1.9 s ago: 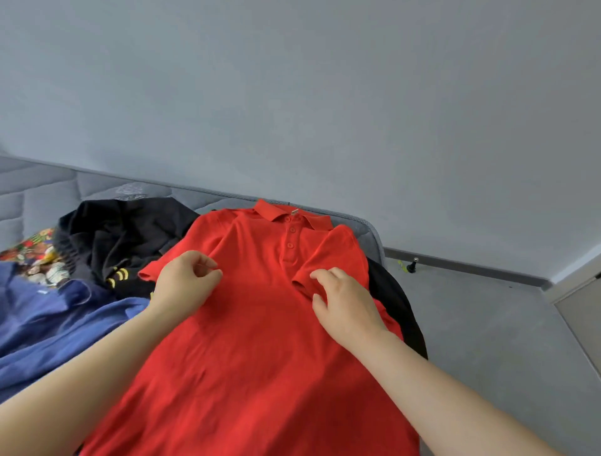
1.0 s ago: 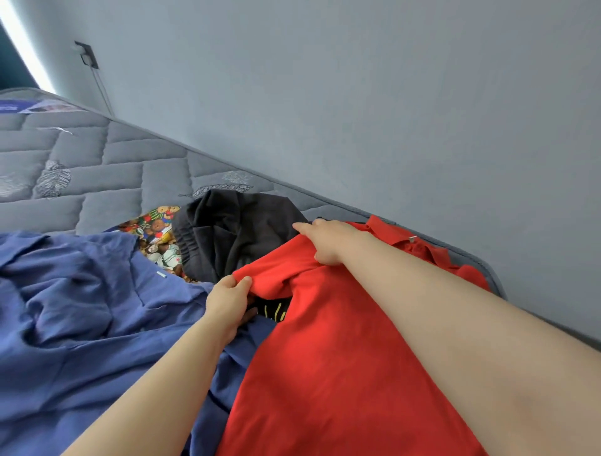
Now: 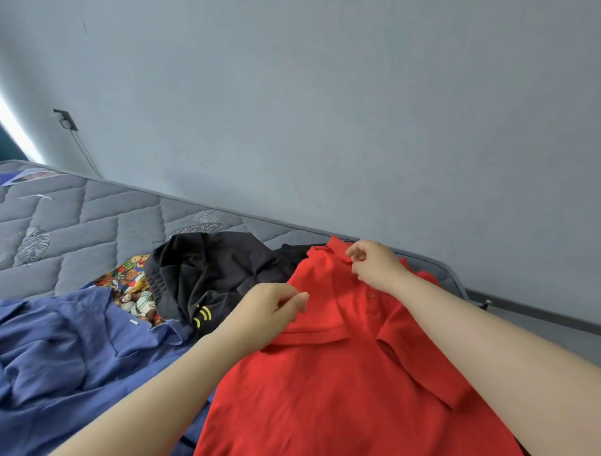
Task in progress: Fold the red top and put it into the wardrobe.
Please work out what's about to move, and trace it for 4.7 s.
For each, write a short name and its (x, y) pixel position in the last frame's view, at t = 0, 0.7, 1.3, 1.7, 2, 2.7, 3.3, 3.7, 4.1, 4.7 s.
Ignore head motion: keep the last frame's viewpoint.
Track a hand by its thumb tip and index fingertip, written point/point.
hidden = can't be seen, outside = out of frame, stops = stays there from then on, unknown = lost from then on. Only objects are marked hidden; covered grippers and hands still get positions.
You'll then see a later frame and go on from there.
red polo shirt: (338, 386) (360, 383) (363, 359) (366, 392) outside outside outside outside outside outside
left hand: (309, 296)/(304, 315) (314, 266)/(312, 250) (306, 205)/(297, 209) (291, 199)/(284, 201) (275, 240)/(270, 251) outside outside outside outside outside
right hand: (359, 264)/(345, 258) (426, 290)/(420, 269) (456, 248)/(457, 247) (480, 257)/(481, 250) (515, 324)/(518, 323) outside outside outside outside outside

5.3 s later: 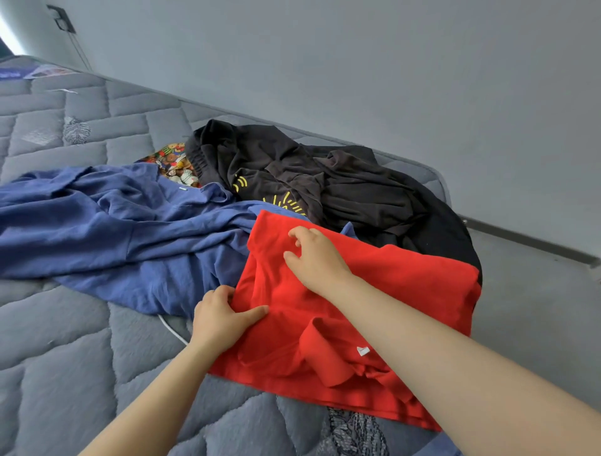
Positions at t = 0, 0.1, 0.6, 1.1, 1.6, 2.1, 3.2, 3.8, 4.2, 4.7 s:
red polo shirt: (333, 320) (333, 321) (316, 301) (346, 296) (442, 336) (439, 318) (412, 326) (423, 326) (550, 260) outside
left hand: (268, 306)/(242, 300) (266, 305)/(237, 311) (267, 314)/(246, 310) (270, 299)/(260, 295) (417, 327)/(405, 310) (485, 368)/(471, 357) (394, 220)/(392, 228) (418, 279)/(402, 282) (544, 207)/(527, 200) outside
right hand: (288, 252)/(291, 233) (276, 241)/(285, 217) (261, 195)/(264, 204) (306, 173)/(298, 180) (442, 194)/(441, 204) (493, 262)/(497, 249) (474, 276)/(466, 279) (471, 289)/(468, 288) outside outside

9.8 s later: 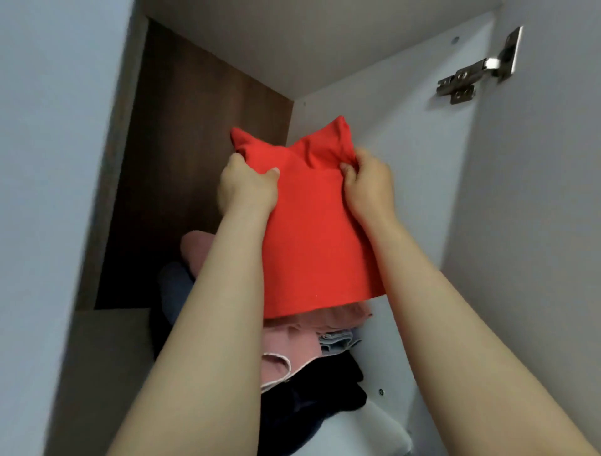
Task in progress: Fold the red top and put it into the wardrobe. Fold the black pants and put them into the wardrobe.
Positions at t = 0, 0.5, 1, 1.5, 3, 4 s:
red polo shirt: (310, 230) (283, 282) (280, 275) (280, 275) hidden hidden
left hand: (277, 165)/(246, 161) (281, 267)/(254, 251) (290, 283)/(269, 256) (382, 450)/(363, 377) unknown
right hand: (344, 166)/(345, 157) (280, 266)/(302, 249) (312, 269)/(330, 247) outside/(533, 439) unknown

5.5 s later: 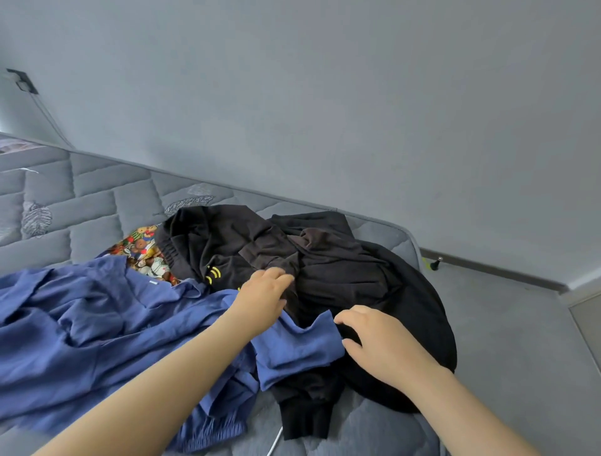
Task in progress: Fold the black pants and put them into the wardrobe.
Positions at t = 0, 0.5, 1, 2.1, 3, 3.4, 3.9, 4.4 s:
black pants with yellow print: (272, 256) (269, 256) (274, 284) (279, 356) (280, 376) (280, 372) (289, 374) (327, 287)
left hand: (283, 298)/(292, 273) (274, 297)/(270, 292) (287, 329)/(279, 331) (244, 335)/(214, 284) (233, 350)/(209, 324) (235, 355)/(182, 342) (221, 351)/(221, 332) (321, 123)/(389, 128)
right hand: (345, 330)/(330, 310) (342, 329)/(330, 310) (306, 350)/(298, 329) (351, 379)/(342, 356) (373, 381)/(361, 379) (346, 364)/(345, 336) (343, 358)/(338, 325) (382, 193)/(396, 121)

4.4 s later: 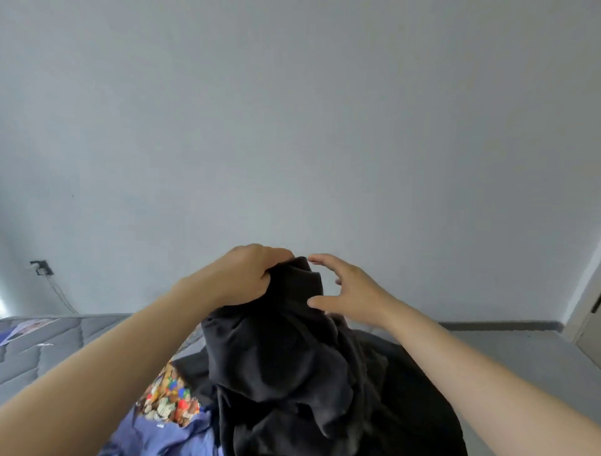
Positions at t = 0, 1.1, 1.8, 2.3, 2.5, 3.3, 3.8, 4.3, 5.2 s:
black pants with yellow print: (286, 371) (334, 292) (343, 432) (341, 450) (341, 450) (350, 418) (360, 371) (366, 351) (363, 353)
left hand: (259, 272)/(297, 263) (248, 162)/(255, 161) (292, 357)/(283, 352) (294, 417)/(287, 410) (293, 428)/(292, 409) (284, 360)/(268, 358) (289, 258)/(291, 264) (361, 226)/(363, 212) (371, 227)/(384, 205)
right hand: (306, 299)/(305, 255) (409, 170)/(414, 165) (410, 362)/(410, 354) outside/(426, 448) (434, 454)/(423, 427) (450, 353)/(463, 352) (471, 264)/(470, 262) (396, 243)/(384, 210) (379, 221)/(403, 228)

